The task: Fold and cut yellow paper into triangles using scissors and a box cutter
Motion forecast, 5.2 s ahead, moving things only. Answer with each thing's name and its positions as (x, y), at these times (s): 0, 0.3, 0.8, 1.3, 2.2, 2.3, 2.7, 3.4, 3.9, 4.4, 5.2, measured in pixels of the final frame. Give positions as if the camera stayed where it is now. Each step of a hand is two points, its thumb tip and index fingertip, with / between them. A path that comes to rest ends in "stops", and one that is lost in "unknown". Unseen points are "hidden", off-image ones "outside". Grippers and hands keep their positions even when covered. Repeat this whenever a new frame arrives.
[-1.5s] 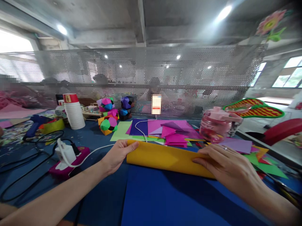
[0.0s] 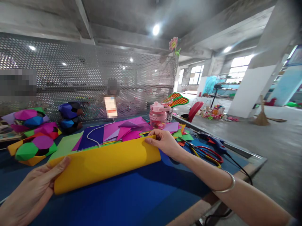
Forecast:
folded yellow paper: (111, 162) (110, 170) (117, 186) (119, 187) (123, 183) (124, 183) (123, 184) (126, 182) (127, 185) (126, 185) (124, 180)
left hand: (69, 158)/(73, 156) (75, 161)/(77, 157) (82, 175)/(75, 189) (81, 180)/(71, 196) (76, 189)/(102, 177) (72, 196)/(111, 181) (74, 195)/(113, 180) (119, 187)/(111, 185) (118, 189)/(133, 181) (122, 196)/(133, 184) (119, 189)/(126, 167)
right hand: (144, 139)/(147, 141) (144, 141)/(149, 142) (145, 156)/(150, 156) (146, 157)/(150, 157) (145, 156)/(151, 157) (146, 156)/(151, 157) (146, 157)/(151, 157) (146, 156)/(151, 157) (146, 157)/(151, 157) (146, 157)/(150, 157) (144, 149)/(151, 152)

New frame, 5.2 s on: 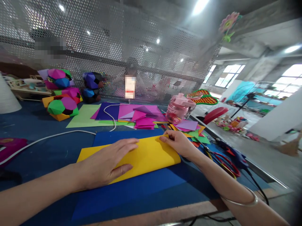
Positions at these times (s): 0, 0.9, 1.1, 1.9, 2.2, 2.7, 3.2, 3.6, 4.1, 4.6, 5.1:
folded yellow paper: (134, 158) (129, 152) (128, 153) (125, 156) (125, 163) (125, 166) (130, 165) (127, 160) (123, 148) (125, 144) (125, 142)
left hand: (131, 164)/(139, 148) (119, 140)/(112, 140) (118, 140)/(114, 139) (118, 140)/(114, 144) (118, 145)/(114, 152) (119, 150)/(119, 149) (123, 162)/(132, 159) (123, 149)/(124, 141) (113, 140)/(117, 142) (115, 135)/(116, 139) (116, 132)/(116, 137)
right hand: (159, 137)/(163, 142) (165, 132)/(167, 135) (164, 131)/(167, 136) (160, 134)/(163, 139) (156, 141)/(160, 146) (155, 144)/(159, 148) (156, 144)/(159, 147) (158, 138)/(161, 142) (173, 134)/(172, 137) (159, 137)/(145, 126) (145, 135)/(137, 128)

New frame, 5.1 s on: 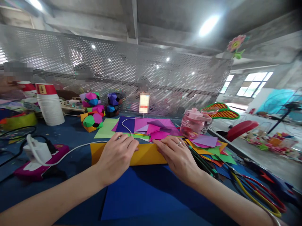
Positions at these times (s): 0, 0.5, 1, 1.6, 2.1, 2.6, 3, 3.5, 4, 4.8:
folded yellow paper: (144, 154) (142, 154) (140, 153) (150, 140) (150, 143) (149, 163) (146, 170) (146, 170) (150, 170) (148, 171)
left hand: (136, 145)/(136, 148) (135, 141)/(135, 146) (134, 142)/(136, 144) (128, 125)/(126, 130) (131, 128)/(130, 132) (127, 149)/(118, 156) (116, 160)/(112, 164) (115, 161)/(122, 145) (122, 178)/(147, 179) (132, 184)/(145, 171)
right hand: (162, 149)/(154, 142) (157, 143)/(155, 146) (157, 143)/(155, 144) (173, 135)/(171, 136) (174, 137)/(172, 139) (169, 148)/(166, 151) (163, 154)/(161, 159) (164, 155)/(161, 158) (162, 154)/(160, 156) (161, 154)/(160, 153)

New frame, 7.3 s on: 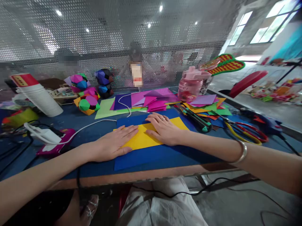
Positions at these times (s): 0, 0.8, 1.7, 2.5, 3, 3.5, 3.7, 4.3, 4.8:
red and yellow scissors: (239, 130) (239, 130) (239, 130) (244, 122) (249, 115) (150, 132) (157, 131) (199, 124) (206, 122)
left hand: (131, 149)/(140, 131) (148, 129)/(154, 121) (106, 143)/(114, 132) (139, 138)/(145, 136) (142, 143)/(149, 133) (143, 147)/(149, 134) (144, 147)/(150, 133) (143, 147)/(150, 130) (143, 147)/(150, 130)
right hand: (146, 131)/(146, 121) (149, 131)/(147, 121) (147, 130)/(145, 120) (222, 112)/(216, 110) (232, 114)/(235, 111) (140, 130)/(139, 127) (147, 130)/(146, 126) (189, 123)/(189, 120) (194, 123)/(195, 119)

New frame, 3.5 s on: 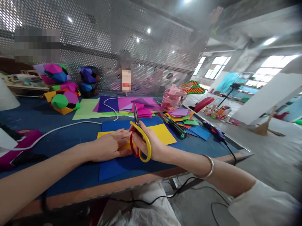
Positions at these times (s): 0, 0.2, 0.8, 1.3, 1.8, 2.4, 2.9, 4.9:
red and yellow scissors: (140, 137) (146, 136) (180, 131) (184, 131) (168, 134) (159, 137) (129, 141) (101, 145)
left hand: (132, 152)/(137, 139) (131, 153)/(138, 138) (131, 152)/(138, 136) (131, 152)/(138, 136) (133, 151)/(138, 136) (124, 145)/(133, 134) (120, 142)/(131, 136) (111, 148)/(124, 137)
right hand: (132, 135)/(130, 131) (139, 135)/(137, 131) (173, 131)/(173, 128) (176, 130)/(177, 127) (162, 127)/(163, 127) (151, 131)/(154, 130) (122, 138)/(126, 135) (97, 143)/(101, 141)

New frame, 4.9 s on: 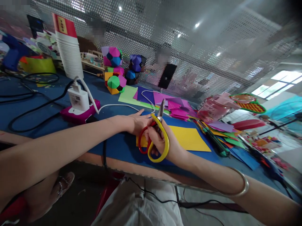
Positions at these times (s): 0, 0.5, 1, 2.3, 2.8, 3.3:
folded yellow paper: (172, 137) (171, 139) (170, 138) (173, 143) (175, 143) (180, 144)
red and yellow scissors: (155, 133) (181, 139) (256, 166) (294, 181) stops
black and green box cutter: (215, 140) (215, 140) (215, 140) (244, 149) (263, 177) (258, 180)
left hand: (146, 138)/(158, 131) (153, 134)/(161, 128) (157, 134)/(162, 123) (195, 154)/(192, 133) (189, 158)/(192, 137) (194, 156)/(195, 136)
right hand: (147, 129)/(146, 128) (163, 130)/(163, 129) (248, 161)/(248, 157) (239, 153)/(234, 141) (256, 182)/(249, 164) (253, 188)/(247, 169)

